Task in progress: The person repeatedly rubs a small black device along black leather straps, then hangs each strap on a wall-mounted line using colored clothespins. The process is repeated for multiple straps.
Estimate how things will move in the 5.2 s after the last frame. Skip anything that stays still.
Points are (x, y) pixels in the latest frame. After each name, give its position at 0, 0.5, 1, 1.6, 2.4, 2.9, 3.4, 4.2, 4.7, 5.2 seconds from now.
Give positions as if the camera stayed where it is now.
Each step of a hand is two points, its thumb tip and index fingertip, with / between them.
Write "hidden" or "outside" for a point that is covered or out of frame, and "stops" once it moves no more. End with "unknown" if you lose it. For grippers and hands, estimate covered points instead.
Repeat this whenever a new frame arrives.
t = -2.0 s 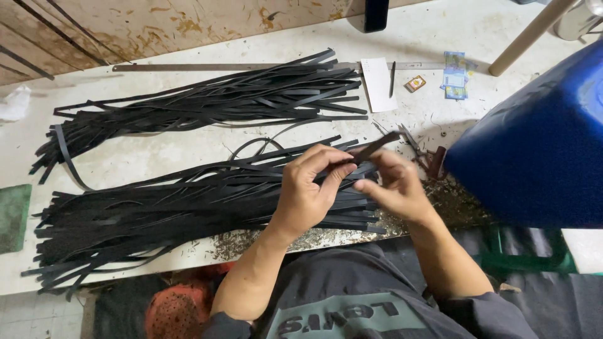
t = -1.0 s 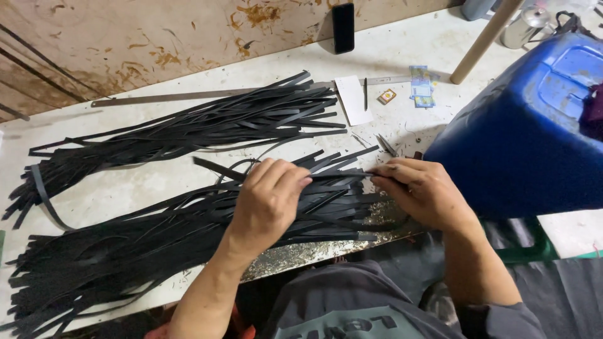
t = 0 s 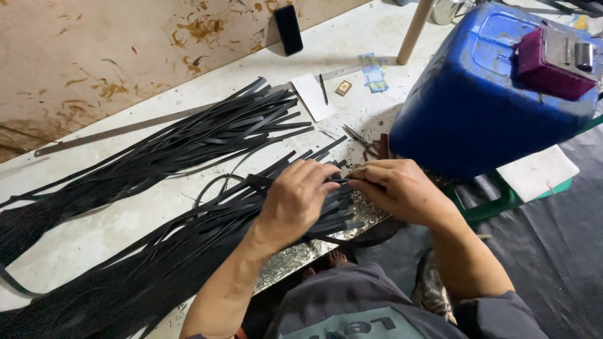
black leather strap: (343, 177) (349, 174) (370, 174) (370, 104) (552, 41) (558, 39) (549, 47) (547, 56) (575, 68) (567, 66)
left hand: (331, 182)/(332, 180) (324, 175)/(328, 175) (354, 177)/(356, 172) (452, 118)/(453, 118) (539, 30)/(539, 31) (543, 29)/(545, 30) (536, 36)/(538, 37) (536, 48)/(537, 48) (554, 63)/(557, 60) (558, 66)/(561, 65)
right hand: (355, 183)/(359, 185) (376, 179)/(376, 182) (383, 180)/(383, 184) (460, 124)/(460, 136) (574, 46)/(573, 53) (585, 42)/(581, 45) (568, 55)/(571, 56) (569, 63)/(573, 66) (598, 75)/(601, 78) (576, 66)/(577, 73)

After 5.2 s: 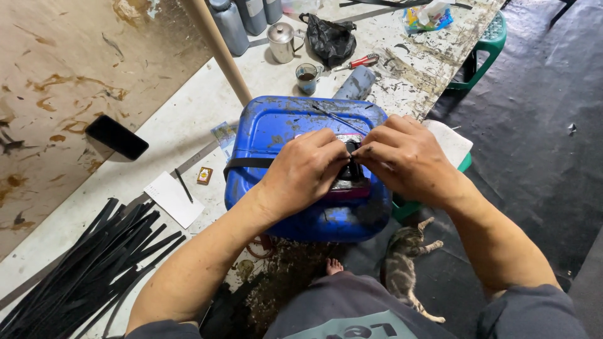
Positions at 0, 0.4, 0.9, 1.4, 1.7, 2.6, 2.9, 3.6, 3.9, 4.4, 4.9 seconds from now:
black leather strap: (351, 156) (360, 159) (362, 158) (364, 159) (355, 160) (349, 160) (363, 159) (349, 161) (361, 161) (358, 162) (355, 162)
left hand: (342, 160)/(343, 160) (339, 160)/(339, 166) stops
right hand: (359, 155)/(364, 159) (375, 155)/(381, 159) (383, 158)/(388, 161) (386, 161)/(393, 161) (370, 157)/(378, 162) (359, 159)/(366, 163) (381, 161)/(389, 162) (358, 161)/(368, 163) (372, 162)/(382, 162) (370, 164)/(378, 163) (366, 165)/(375, 166)

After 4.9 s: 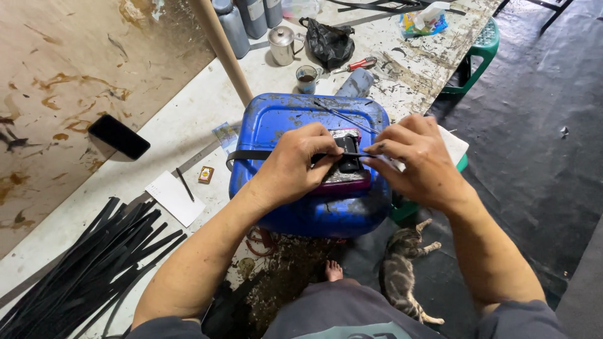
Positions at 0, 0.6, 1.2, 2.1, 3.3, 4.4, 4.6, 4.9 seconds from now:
black leather strap: (356, 154) (348, 153) (363, 153) (359, 155) (362, 153) (370, 153) (376, 154) (384, 152)
left hand: (336, 156)/(338, 159) (335, 157)/(337, 160) (334, 157)/(336, 158) (335, 158)/(336, 159) (335, 158)/(336, 159) (338, 154)/(341, 158) (344, 154)/(352, 156) (353, 151)/(366, 150)
right hand: (366, 157)/(375, 158) (355, 155)/(364, 158) (381, 155)/(392, 158) (375, 155)/(383, 160) (376, 154)/(382, 158) (391, 147)/(402, 153) (396, 148)/(412, 154) (406, 144)/(422, 148)

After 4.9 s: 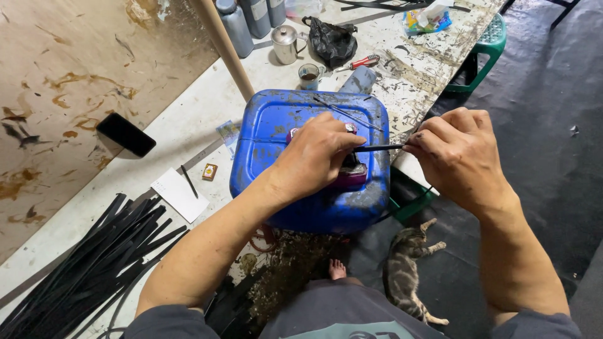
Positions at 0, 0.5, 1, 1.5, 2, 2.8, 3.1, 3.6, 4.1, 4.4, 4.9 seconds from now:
black leather strap: (382, 147) (396, 143) (393, 142) (394, 143) (396, 145) (390, 150) (390, 152) (398, 182) (357, 265) (346, 326) outside
left hand: (351, 147)/(364, 145) (363, 152)/(371, 108) (332, 198)/(321, 104) (327, 184)/(327, 94) (302, 194)/(298, 99) (302, 162)/(307, 97) (294, 166)/(302, 103) (361, 210)/(334, 217) (326, 258)/(325, 274) (311, 329)/outside outside
right hand: (404, 140)/(420, 143) (429, 139)/(445, 144) (420, 143)/(438, 147) (420, 145)/(437, 151) (423, 147)/(436, 152) (414, 151)/(429, 157) (415, 154)/(430, 161) (416, 188)/(428, 194) (378, 269)/(390, 283) (362, 334)/outside outside

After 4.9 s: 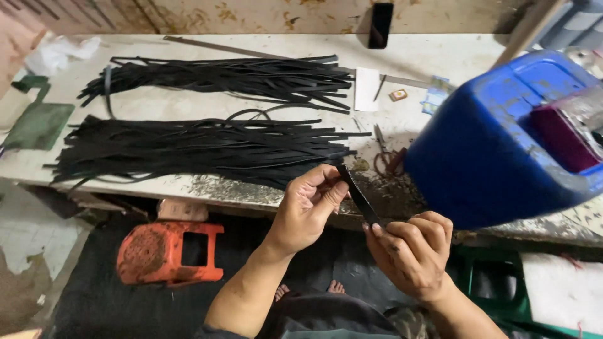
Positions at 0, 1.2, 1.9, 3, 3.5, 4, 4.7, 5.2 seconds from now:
black leather strap: (365, 207) outside outside outside outside outside hidden hidden
left hand: (348, 185)/(352, 187) outside outside outside outside outside unknown
right hand: (368, 223)/(383, 239) (129, 265)/(142, 259) outside unknown

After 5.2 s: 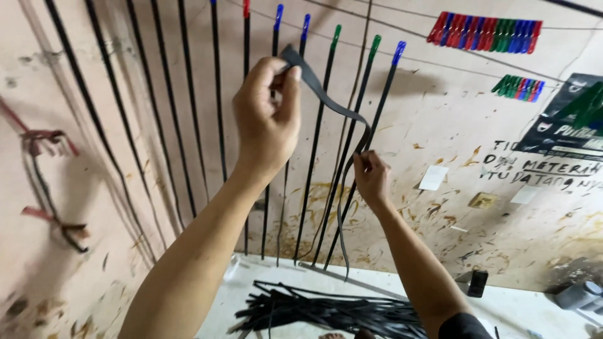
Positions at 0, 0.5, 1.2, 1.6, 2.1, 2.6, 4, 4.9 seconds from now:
black leather strap: (364, 141) (350, 152) (341, 159) (349, 155) (338, 144) (333, 143) (333, 140) (283, 147)
red clothespin: (437, 27) (437, 27) (437, 27) outside outside outside (393, 2) outside
left hand: (296, 75)/(300, 73) (354, 43)/(352, 46) (358, 45)/(362, 42) (360, 43)/(363, 39) (354, 43)/(360, 46) (348, 38)/(356, 42) (340, 39)/(350, 39) (121, 108)/(100, 83)
right hand: (356, 155)/(360, 166) (345, 172)/(351, 176) (411, 38)/(425, 20) outside/(404, 1) outside outside outside outside

